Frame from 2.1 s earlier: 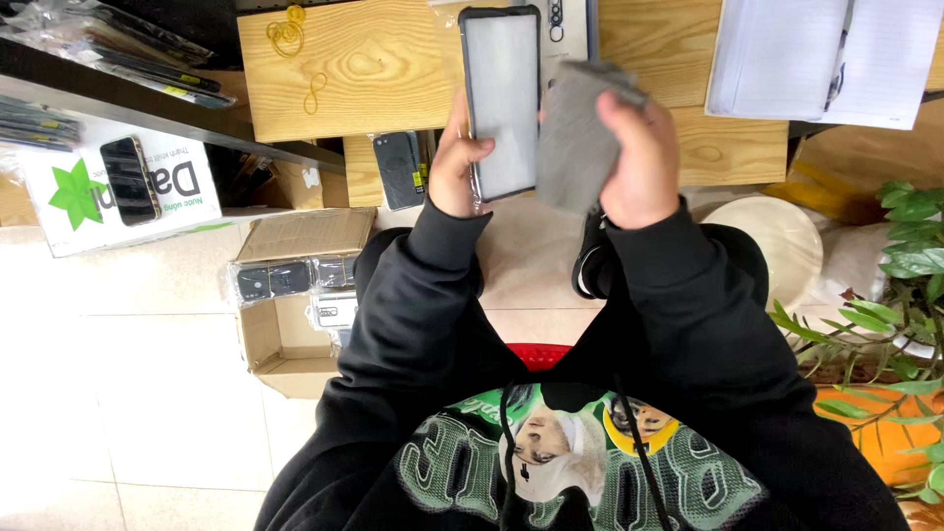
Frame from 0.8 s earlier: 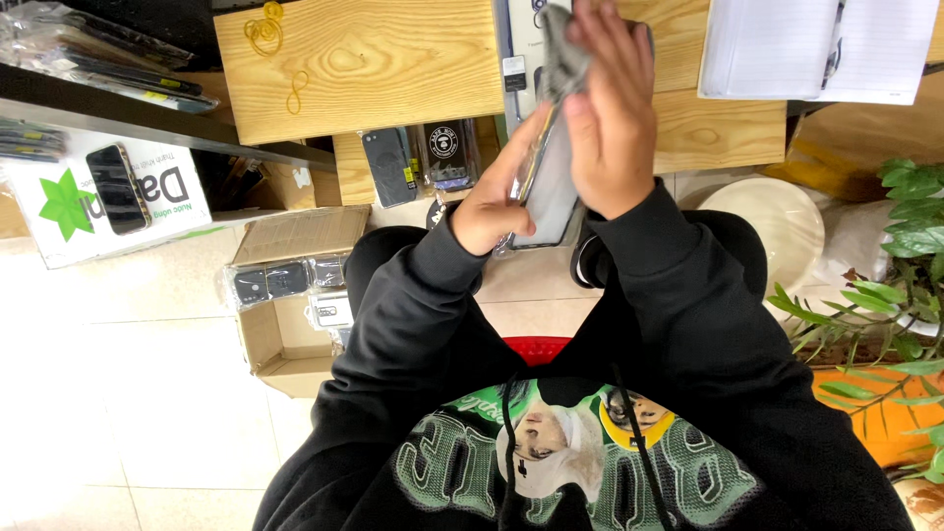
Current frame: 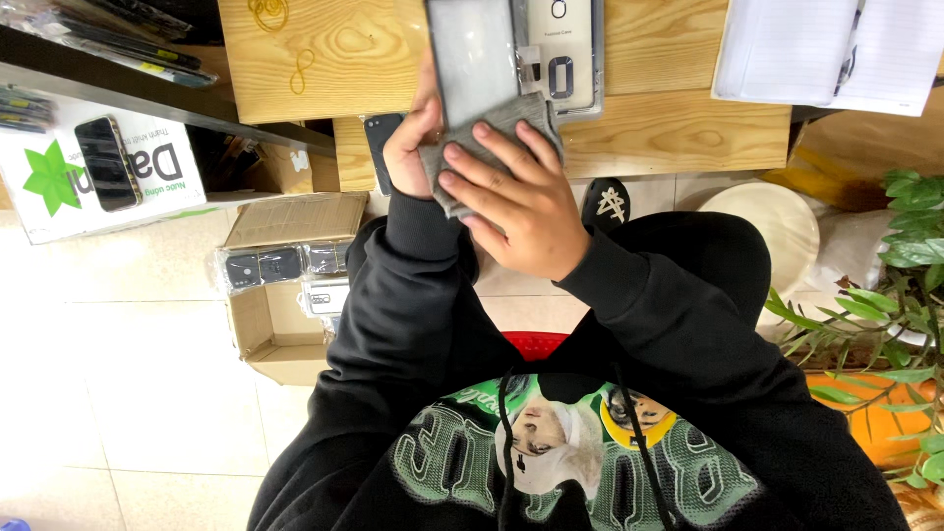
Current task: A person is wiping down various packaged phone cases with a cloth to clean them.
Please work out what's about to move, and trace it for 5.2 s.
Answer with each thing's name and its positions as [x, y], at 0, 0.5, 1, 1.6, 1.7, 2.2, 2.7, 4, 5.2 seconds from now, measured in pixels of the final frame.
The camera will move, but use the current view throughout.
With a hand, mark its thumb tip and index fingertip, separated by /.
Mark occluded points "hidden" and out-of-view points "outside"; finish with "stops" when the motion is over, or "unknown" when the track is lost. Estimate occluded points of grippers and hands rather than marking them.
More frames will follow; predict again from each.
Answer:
black-edged clear phone case in plastic bag: [476, 74] [447, 78] [460, 81] [426, 71] [437, 71] [467, 77] [427, 68] [472, 73] [517, 38]
gray cleaning cloth: [491, 140] [554, 123] [494, 153] [529, 122] [562, 100] [501, 147] [538, 103] [598, 111] [593, 121]
left hand: [435, 101]/[438, 35] [436, 93]/[381, 13] [421, 78]/[388, 15] [388, 75]/[344, 9] [406, 77]/[353, 14] [431, 79]/[387, 18] [380, 71]/[347, 8] [458, 124]/[420, 31] [499, 125]/[463, 39]
right hand: [463, 203]/[441, 177] [583, 133]/[568, 110] [469, 195]/[446, 185] [551, 131]/[538, 114] [578, 121]/[570, 84] [487, 180]/[459, 179] [566, 120]/[546, 100] [626, 90]/[613, 69] [601, 95]/[582, 74]

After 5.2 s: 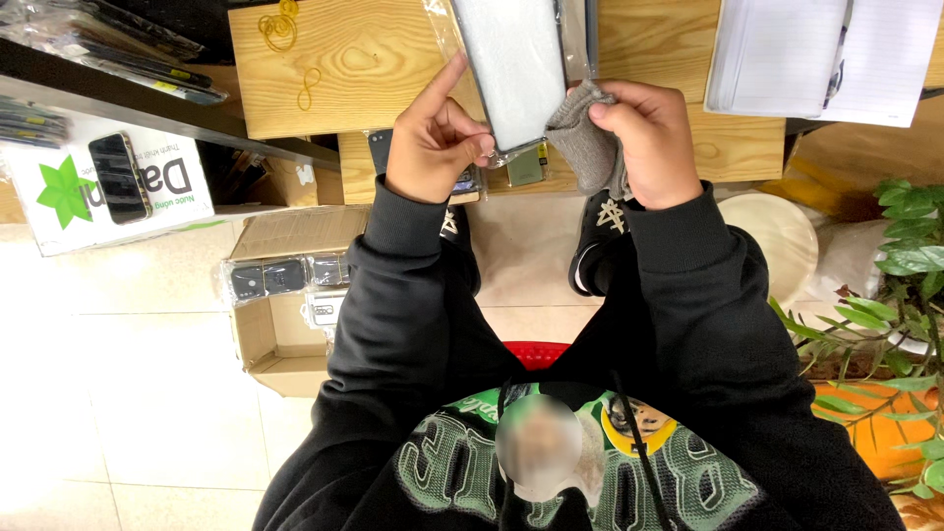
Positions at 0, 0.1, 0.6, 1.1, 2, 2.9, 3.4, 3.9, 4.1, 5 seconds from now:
black-edged clear phone case in plastic bag: [512, 59] [512, 56] [534, 70] [544, 80] [474, 100] [519, 140] [507, 136] [528, 154] [534, 155] [495, 136]
gray cleaning cloth: [586, 136] [582, 136] [595, 135] [595, 132] [599, 120] [585, 151] [573, 138] [594, 133] [598, 134] [563, 143]
left hand: [496, 141]/[461, 60] [491, 137]/[455, 54] [491, 154]/[480, 71] [495, 164]/[495, 81] [468, 143]/[478, 62] [491, 151]/[510, 124] [480, 153]/[521, 113] [486, 180]/[506, 168] [494, 180]/[499, 177] [454, 153]/[487, 128]
right hand: [593, 111]/[575, 92] [590, 113]/[569, 92] [607, 114]/[593, 60] [607, 113]/[599, 53] [608, 88]/[631, 36] [571, 116]/[566, 97] [573, 117]/[591, 109] [594, 108]/[591, 98] [599, 107]/[585, 76] [571, 133]/[575, 147]

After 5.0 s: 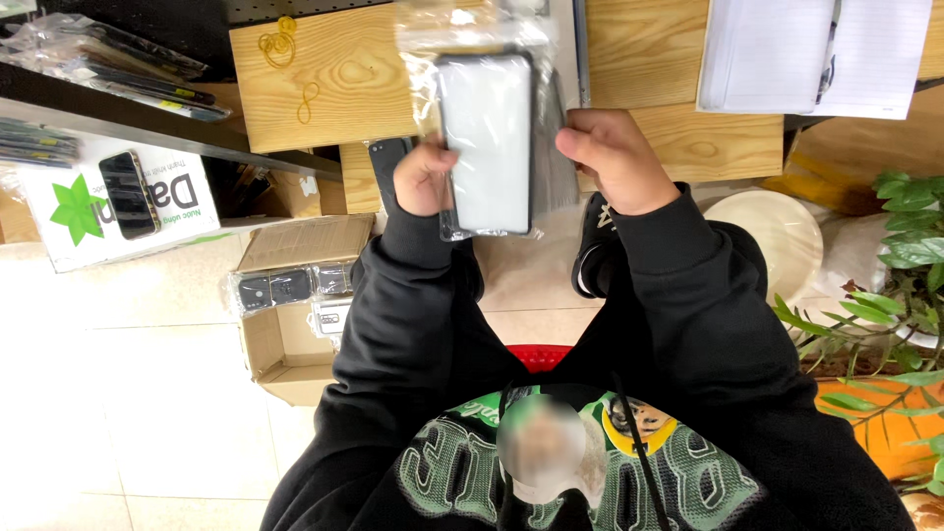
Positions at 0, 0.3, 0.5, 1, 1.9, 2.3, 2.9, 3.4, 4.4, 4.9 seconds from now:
black-edged clear phone case in plastic bag: [487, 140] [486, 140] [486, 124] [521, 144] [517, 138] [457, 115] [516, 129] [473, 122] [515, 212] [451, 106]
gray cleaning cloth: [553, 145] [568, 145] [577, 108] [601, 105] [584, 92] [525, 145] [589, 80] [513, 121] [533, 91] [487, 151]
left hand: [448, 158]/[479, 133] [448, 158]/[481, 121] [468, 152]/[505, 104] [497, 172]/[528, 124] [497, 173]/[512, 108] [454, 147]/[472, 65] [506, 168]/[502, 81] [476, 166]/[452, 80] [511, 190]/[505, 95] [407, 110]/[405, 57]
right hand: [560, 134]/[564, 148] [571, 123]/[568, 123] [581, 91]/[589, 109] [568, 95]/[581, 87] [576, 89]/[579, 71] [532, 140]/[538, 146] [604, 59]/[612, 33] [529, 135]/[519, 97] [502, 146]/[486, 105] [460, 220]/[431, 185]

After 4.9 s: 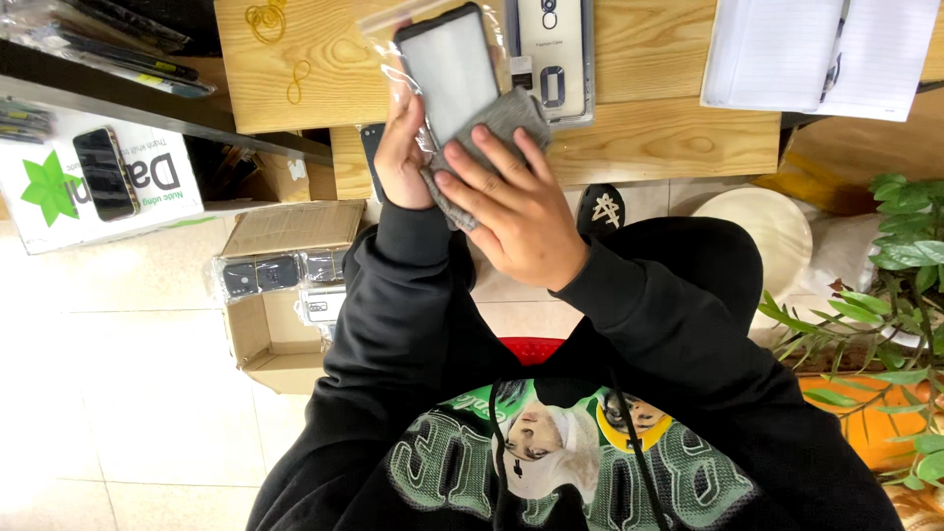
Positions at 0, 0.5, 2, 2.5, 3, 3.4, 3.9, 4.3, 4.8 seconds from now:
black-edged clear phone case in plastic bag: [457, 91] [415, 94] [549, 181] [459, 109] [512, 212] [543, 203] [527, 209] stops
gray cleaning cloth: [494, 140] [475, 174] [577, 70] [467, 185] [521, 111] [562, 93] [531, 102] stops
left hand: [412, 94]/[410, 37] [372, 76]/[340, 16] [539, 184]/[541, 87] [398, 111]/[402, 36] [481, 158]/[506, 113] [553, 200]/[541, 100] [527, 180]/[530, 135] [526, 158]/[536, 102] [522, 161]/[533, 105]
right hand: [463, 211]/[435, 175] [472, 224]/[456, 192] [576, 93]/[584, 35] [451, 241]/[423, 209] [500, 161]/[491, 111] [555, 125]/[555, 68] [527, 142]/[508, 92] [531, 125]/[527, 80] [535, 132]/[523, 84]

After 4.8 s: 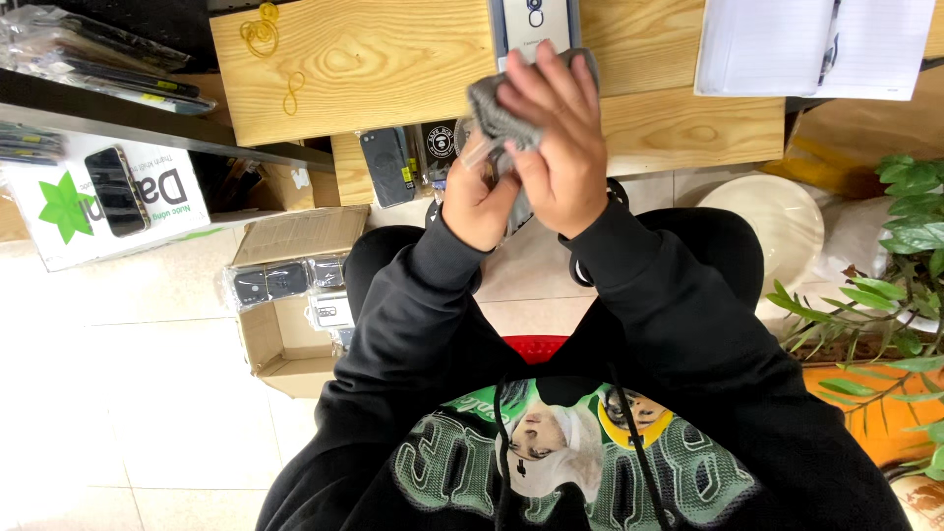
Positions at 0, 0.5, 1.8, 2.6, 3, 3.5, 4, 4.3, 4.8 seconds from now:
black-edged clear phone case in plastic bag: [516, 207] [520, 165] [526, 203] [519, 223] [516, 265] [500, 215] [493, 193] [510, 199] [513, 202]
gray cleaning cloth: [513, 103] [592, 56] [559, 80] [513, 110] [517, 126] [509, 105] [585, 60] [511, 96] [515, 93]
left hand: [509, 162]/[516, 106] [515, 161]/[483, 64] [514, 201]/[523, 92] [499, 202]/[527, 146] [474, 209]/[506, 136] [449, 172]/[484, 68] [447, 135]/[480, 56] [480, 150]/[510, 83] [487, 165]/[500, 86]
right hand: [516, 134]/[502, 87] [594, 74]/[588, 43] [565, 95]/[552, 60] [500, 152]/[485, 105] [481, 197]/[452, 155] [512, 135]/[503, 105] [604, 77]/[597, 35] [515, 118]/[513, 69] [508, 126]/[518, 74]

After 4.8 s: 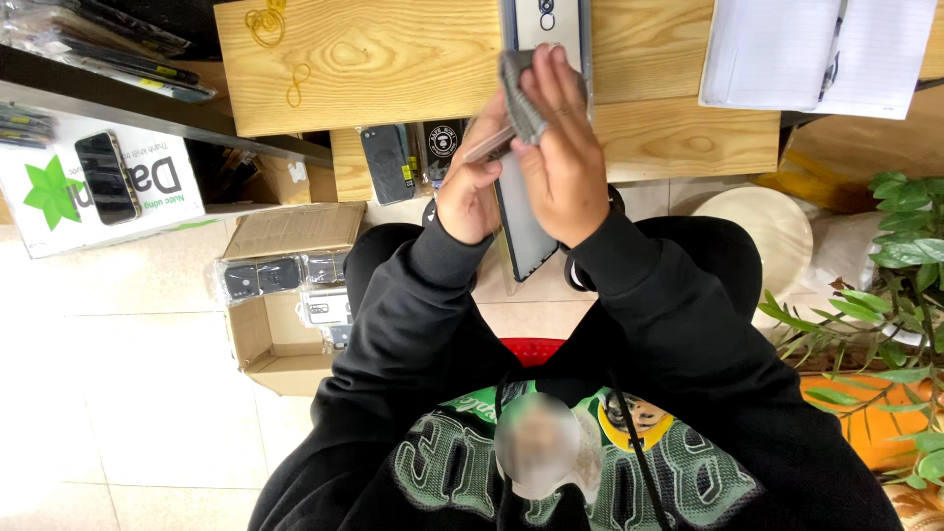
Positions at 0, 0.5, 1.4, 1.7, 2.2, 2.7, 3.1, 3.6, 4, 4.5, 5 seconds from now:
black-edged clear phone case in plastic bag: [519, 204] [516, 266] [504, 192] [515, 94] [529, 211] [510, 187] [503, 189] [502, 185] [441, 158] [423, 143] [486, 227]
gray cleaning cloth: [527, 94] [525, 130] [595, 91] [496, 158] [532, 108] [598, 75] [565, 81] [527, 101] [487, 141] [517, 146] [507, 141]
left hand: [495, 165]/[510, 87] [448, 166]/[493, 125] [421, 115]/[480, 65] [434, 123]/[506, 67] [508, 167]/[532, 87] [449, 123]/[487, 60] [429, 119]/[473, 58] [431, 124]/[467, 61] [335, 95]/[367, 31] [312, 75]/[325, 8] [435, 93]/[478, 44]
right hand: [517, 127]/[531, 75] [479, 205]/[455, 166] [625, 81]/[602, 89] [479, 208]/[464, 161] [531, 133]/[530, 83] [611, 97]/[596, 110] [570, 99]/[558, 110] [536, 128]/[536, 93] [499, 171]/[489, 132] [523, 143]/[531, 166] [462, 188]/[451, 162]

